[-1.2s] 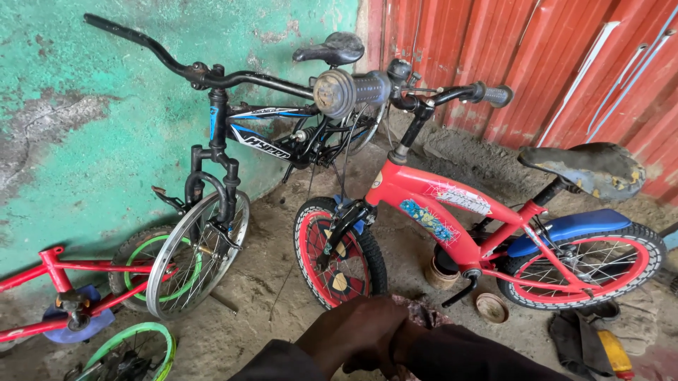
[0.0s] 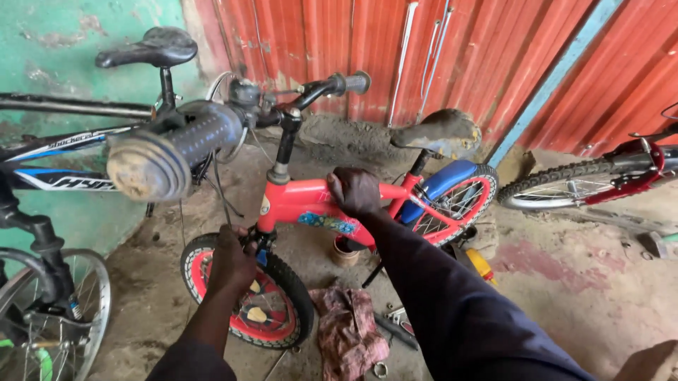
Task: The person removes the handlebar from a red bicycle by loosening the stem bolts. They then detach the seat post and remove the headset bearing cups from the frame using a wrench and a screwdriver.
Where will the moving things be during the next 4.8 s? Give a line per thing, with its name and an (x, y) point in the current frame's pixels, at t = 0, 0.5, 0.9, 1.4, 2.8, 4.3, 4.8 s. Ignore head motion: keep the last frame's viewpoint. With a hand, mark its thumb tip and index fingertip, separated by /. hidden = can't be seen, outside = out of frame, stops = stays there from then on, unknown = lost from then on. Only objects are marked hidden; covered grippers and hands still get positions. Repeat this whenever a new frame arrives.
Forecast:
small red child's bicycle: (334, 198) (320, 200) stops
left hand: (254, 241)/(238, 235) (245, 261)/(207, 257) (249, 265)/(230, 259) (272, 282)/(256, 277) (239, 258)/(219, 250) (214, 243)/(219, 243) (205, 242)/(211, 236)
right hand: (330, 177)/(339, 188) (301, 302)/(295, 286) (330, 198)/(333, 175) (296, 279)/(290, 259) (313, 241)/(311, 225) (312, 232)/(321, 177) (313, 230)/(321, 176)

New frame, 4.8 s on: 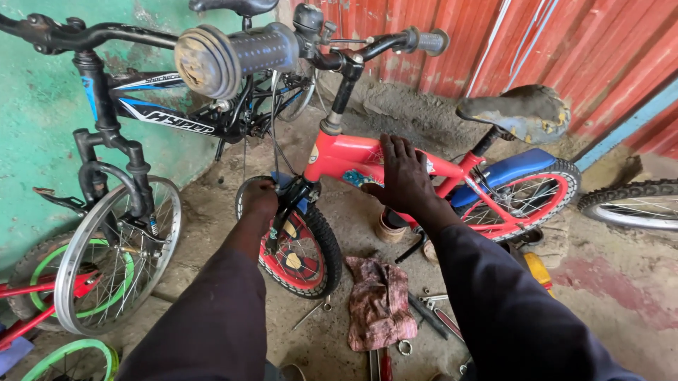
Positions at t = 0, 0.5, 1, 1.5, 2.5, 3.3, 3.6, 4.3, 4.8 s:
left hand: (267, 188)/(272, 184) (284, 233)/(265, 244) (304, 231)/(291, 243) (299, 236)/(275, 248) (292, 232)/(279, 241) (279, 203)/(273, 195) (268, 194)/(271, 188) (268, 197)/(267, 201) (271, 228)/(266, 232)
right hand: (367, 189)/(384, 135) (376, 181)/(396, 149) (381, 181)/(400, 152) (394, 188)/(408, 175) (409, 181)/(419, 166) (395, 207)/(386, 193) (393, 205)/(390, 191) (373, 194)/(379, 185) (387, 201)/(390, 189)

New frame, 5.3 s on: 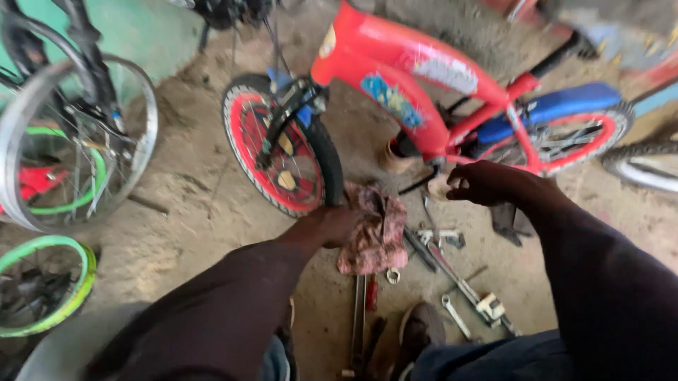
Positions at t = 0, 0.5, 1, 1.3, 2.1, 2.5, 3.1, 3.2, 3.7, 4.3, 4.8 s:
silver offset ring wrench: (450, 268) (445, 265) (426, 182) outside outside outside outside hidden outside outside outside
left hand: (359, 236)/(349, 230) (405, 260)/(398, 262) (421, 192)/(413, 166) (436, 40)/(440, 44) outside outside outside outside outside outside outside
right hand: (455, 195)/(451, 183) (433, 243)/(435, 243) (446, 178)/(446, 185) (435, 16)/(417, 26) outside outside outside outside outside outside outside

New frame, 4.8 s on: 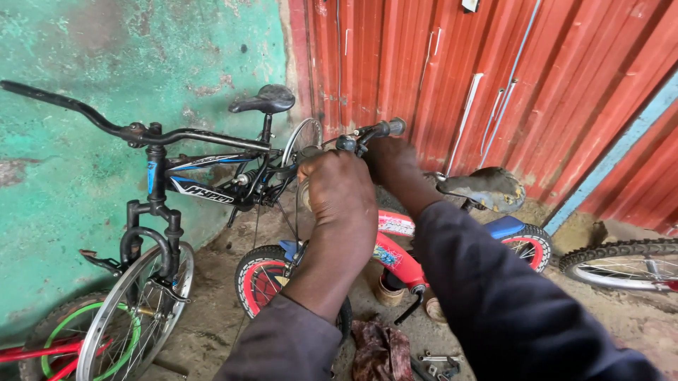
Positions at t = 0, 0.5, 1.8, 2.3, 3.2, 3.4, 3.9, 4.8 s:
black handlebar with grey grips: (358, 146) (365, 165) (357, 148) (352, 148) (354, 147) (352, 151) (356, 156) (349, 146)
silver offset ring wrench: (430, 175) (380, 165) (372, 150) (431, 182) (380, 160) (367, 155) (370, 153) (363, 140)
left hand: (336, 172)/(337, 181) (310, 169)/(315, 179) (321, 171)/(326, 178) (325, 173)/(330, 180) (327, 179)/(333, 187) (319, 175)/(327, 186) (305, 169)/(312, 183) (307, 171)/(316, 181)
right hand: (376, 161)/(381, 161) (380, 161)/(389, 175) (374, 156)/(388, 151) (365, 159)/(374, 156) (371, 152)/(379, 153) (371, 153)/(368, 162) (372, 155)/(376, 154) (364, 150)/(372, 149)

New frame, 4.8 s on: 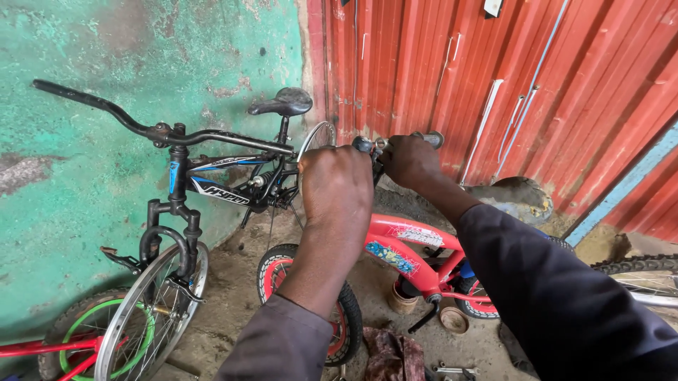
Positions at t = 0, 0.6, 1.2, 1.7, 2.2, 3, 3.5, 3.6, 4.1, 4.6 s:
black handlebar with grey grips: (375, 151) (376, 151) (378, 153) (379, 157) (379, 159) (390, 158) (395, 160) (393, 158) (381, 160) (369, 162)
silver offset ring wrench: (385, 145) (387, 143) (385, 145) (387, 148) (396, 144) (424, 142) (409, 167) (452, 118) (387, 271) (383, 303)
left hand: (335, 174)/(344, 185) (334, 174)/(342, 185) (333, 175)/(343, 188) (335, 177)/(344, 189) (344, 169)/(347, 175) (347, 167)/(358, 178) (358, 171)/(365, 185) (363, 176)/(369, 190) (368, 189)/(369, 200) (255, 201)/(273, 231)
right hand: (385, 155)/(393, 154) (380, 154)/(390, 152) (385, 154)/(389, 152) (392, 159)/(394, 158) (395, 155)/(396, 149) (446, 168)/(439, 173) (436, 185)/(436, 178) (451, 164)/(447, 173) (413, 285)/(415, 293) (354, 192)/(364, 157)

